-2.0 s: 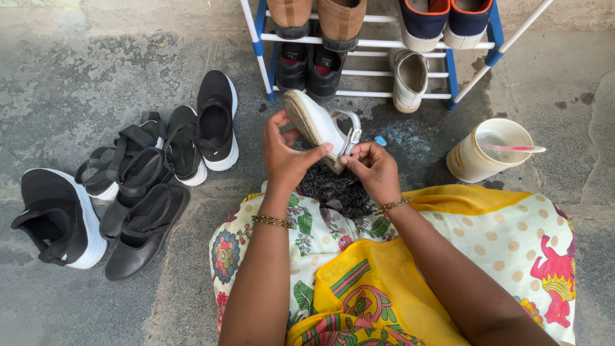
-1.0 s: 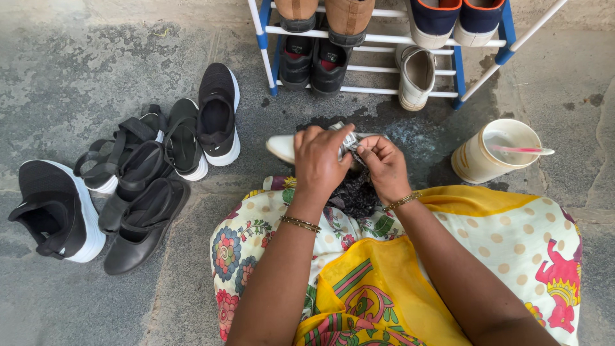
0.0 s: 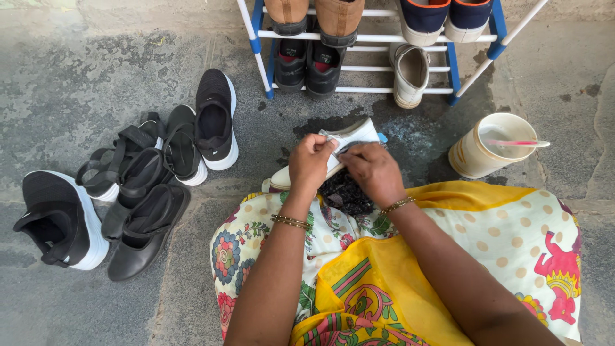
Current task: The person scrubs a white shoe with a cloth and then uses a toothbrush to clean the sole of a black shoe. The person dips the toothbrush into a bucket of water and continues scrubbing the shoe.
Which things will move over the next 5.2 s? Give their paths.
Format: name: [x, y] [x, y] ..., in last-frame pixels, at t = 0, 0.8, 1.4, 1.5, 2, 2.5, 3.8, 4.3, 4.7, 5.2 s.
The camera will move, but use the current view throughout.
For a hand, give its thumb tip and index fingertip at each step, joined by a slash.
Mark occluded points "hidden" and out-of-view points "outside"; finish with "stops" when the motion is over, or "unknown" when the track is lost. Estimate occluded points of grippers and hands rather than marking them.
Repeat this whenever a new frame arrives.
white buckle-strap shoe: [332, 154] [335, 151] [336, 152] [337, 151] [336, 147] [329, 133] [340, 139] [339, 140] [335, 140] [333, 135]
dark speckled cloth: [346, 192] [347, 190] [352, 189] [356, 185] [363, 178] [366, 172] [351, 189] stops
left hand: [335, 141]/[329, 144] [338, 139]/[334, 142] [339, 138]/[336, 140] [338, 138]/[336, 140] [327, 134]/[332, 135] [318, 129]/[324, 127] [340, 141]/[333, 129] [337, 142]/[331, 130] [338, 144]/[330, 128] [339, 141]/[322, 116]
right hand: [348, 165]/[342, 157] [349, 163]/[344, 155] [356, 152]/[354, 145] [368, 141]/[367, 135] [388, 128]/[392, 125] [408, 120]/[413, 119] [352, 159]/[351, 151] [351, 159]/[349, 151] [358, 161]/[355, 152] [350, 164]/[347, 155]

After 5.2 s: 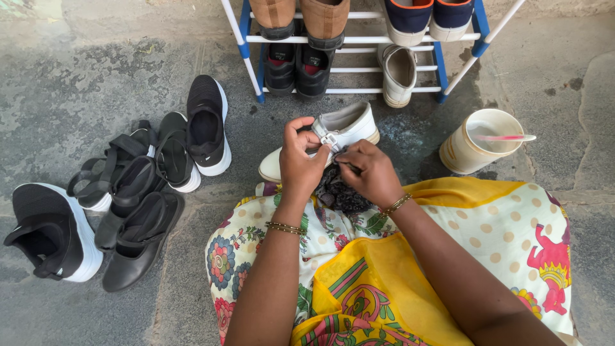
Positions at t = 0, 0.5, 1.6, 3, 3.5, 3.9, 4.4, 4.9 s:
white buckle-strap shoe: [324, 137] [309, 142] [316, 144] [316, 135] [329, 141] [336, 143] [329, 143] [315, 133]
dark speckled cloth: [341, 190] [352, 176] [354, 183] [358, 177] [359, 179] [363, 181] [351, 185] [349, 186]
left hand: [330, 143]/[312, 120] [326, 144]/[289, 101] [340, 158]/[321, 108] [336, 152]/[319, 107] [346, 156]/[339, 112] [356, 158]/[321, 104] [297, 137]/[317, 128] [280, 142]/[318, 118]
right hand: [342, 166]/[339, 157] [374, 133]/[375, 125] [349, 162]/[358, 129] [365, 144]/[374, 132] [359, 148]/[358, 135] [361, 146]/[359, 132] [350, 160]/[348, 151] [349, 175]/[340, 158]

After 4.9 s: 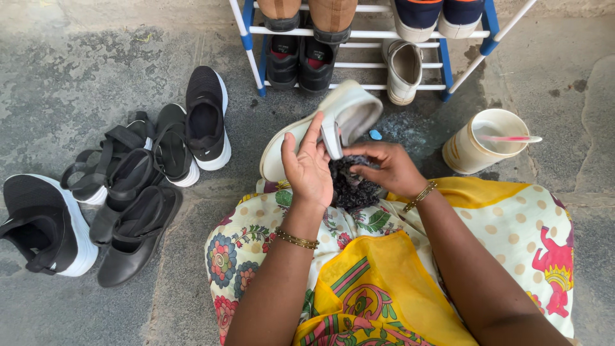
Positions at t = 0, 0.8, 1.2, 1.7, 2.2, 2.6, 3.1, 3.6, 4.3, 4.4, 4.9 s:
white buckle-strap shoe: [322, 128] [315, 128] [311, 127] [311, 118] [290, 125] [319, 120] [331, 128] [338, 127] [359, 125] [362, 124] [342, 131]
dark speckled cloth: [354, 183] [349, 185] [365, 172] [354, 185] [350, 178] [356, 173] [352, 185] [353, 189] [355, 183] [355, 183] [354, 196]
left hand: [286, 137]/[325, 113] [310, 146]/[338, 117] [332, 142]/[335, 118] [333, 148]/[337, 111] [280, 136]/[267, 103] [277, 129]/[281, 100] [290, 133]/[297, 107] [302, 139]/[301, 118] [318, 131]/[316, 125] [324, 129]/[332, 132] [332, 134]/[341, 130]
right hand: [355, 172]/[346, 154] [349, 165]/[337, 152] [409, 130]/[403, 131] [351, 162]/[349, 147] [365, 154]/[362, 146] [385, 142]/[392, 139] [365, 153]/[369, 149] [351, 166]/[376, 126] [391, 133]/[406, 129] [386, 140]/[399, 135] [345, 164]/[352, 159]

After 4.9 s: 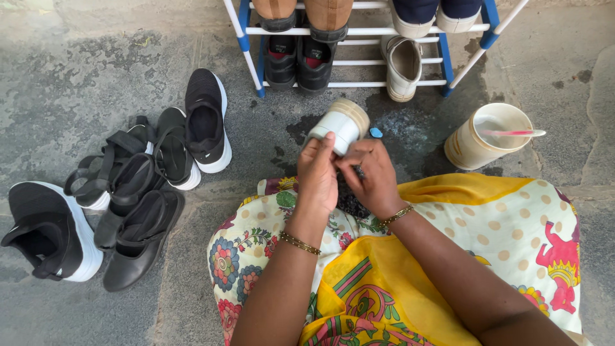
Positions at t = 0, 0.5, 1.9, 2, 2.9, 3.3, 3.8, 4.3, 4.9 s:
white buckle-strap shoe: [335, 132] [303, 124] [331, 136] [330, 137] [330, 140] [329, 138] [330, 137] [329, 140] [329, 132]
dark speckled cloth: [350, 197] [345, 182] [350, 190] [352, 188] [352, 189] [352, 189] [352, 190] [351, 188] [337, 195]
left hand: [326, 135]/[335, 130] [289, 128]/[295, 115] [313, 136]/[323, 132] [314, 137]/[324, 132] [317, 139]/[326, 134] [314, 139]/[323, 136] [325, 141]/[335, 139] [315, 140]/[326, 136] [329, 140]/[327, 152]
right hand: [339, 165]/[346, 160] [363, 158]/[371, 154] [347, 159]/[343, 147] [351, 152]/[347, 133] [345, 155]/[346, 139] [341, 161]/[343, 143] [343, 156]/[339, 137] [343, 158]/[345, 141] [335, 179]/[332, 164]

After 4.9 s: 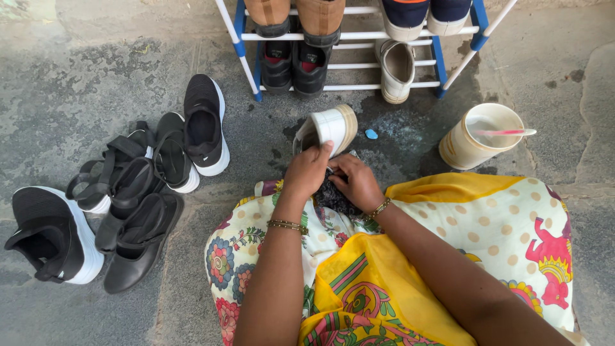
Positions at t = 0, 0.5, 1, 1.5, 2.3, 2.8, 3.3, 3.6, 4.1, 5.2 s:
white buckle-strap shoe: [326, 134] [291, 131] [299, 142] [325, 143] [302, 128] [327, 133] [343, 132] [356, 127] [319, 130] [299, 124]
dark speckled cloth: [334, 194] [337, 184] [336, 182] [344, 188] [334, 185] [340, 196] stops
left hand: [326, 141]/[324, 153] [275, 126]/[281, 126] [253, 144]/[271, 137] [290, 150]/[308, 145] [251, 158]/[265, 143] [276, 157]/[292, 142] [289, 154]/[305, 145] [342, 145]/[349, 138] [333, 149]/[313, 125] [300, 137]/[292, 123]
right hand: [333, 180]/[329, 164] [345, 161]/[343, 152] [343, 160]/[343, 147] [344, 152]/[341, 137] [333, 173]/[333, 163] [350, 148]/[383, 132] [361, 141]/[389, 128] [372, 136]/[396, 124] [376, 129]/[388, 117] [316, 198]/[315, 179]

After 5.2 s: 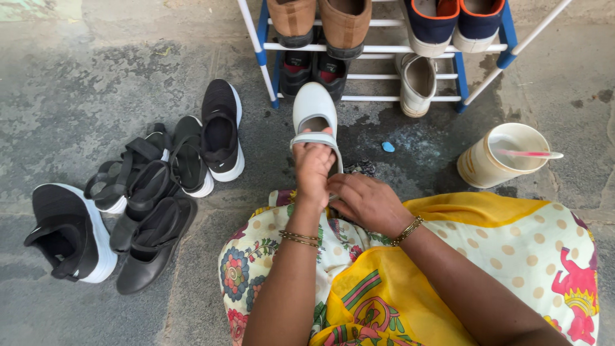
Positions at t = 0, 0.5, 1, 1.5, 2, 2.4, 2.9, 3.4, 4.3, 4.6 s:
white buckle-strap shoe: [316, 130] [331, 123] [373, 114] [374, 74] stops
left hand: [317, 143]/[308, 129] [363, 155]/[346, 123] [359, 153]/[361, 140] [360, 150]/[360, 139] [364, 152]/[351, 122] [362, 156]/[348, 121] [356, 143]/[342, 118] [322, 126]/[317, 119] [231, 156]/[228, 147] [205, 179]/[207, 171]
right hand: [331, 207]/[332, 188] [344, 198]/[346, 179] [374, 160]/[384, 143] [375, 109]/[380, 94] [374, 106]/[378, 81] [379, 118]/[387, 83] [355, 123]/[357, 94] [311, 152]/[311, 124] [251, 189]/[230, 167] [215, 213]/[188, 194]

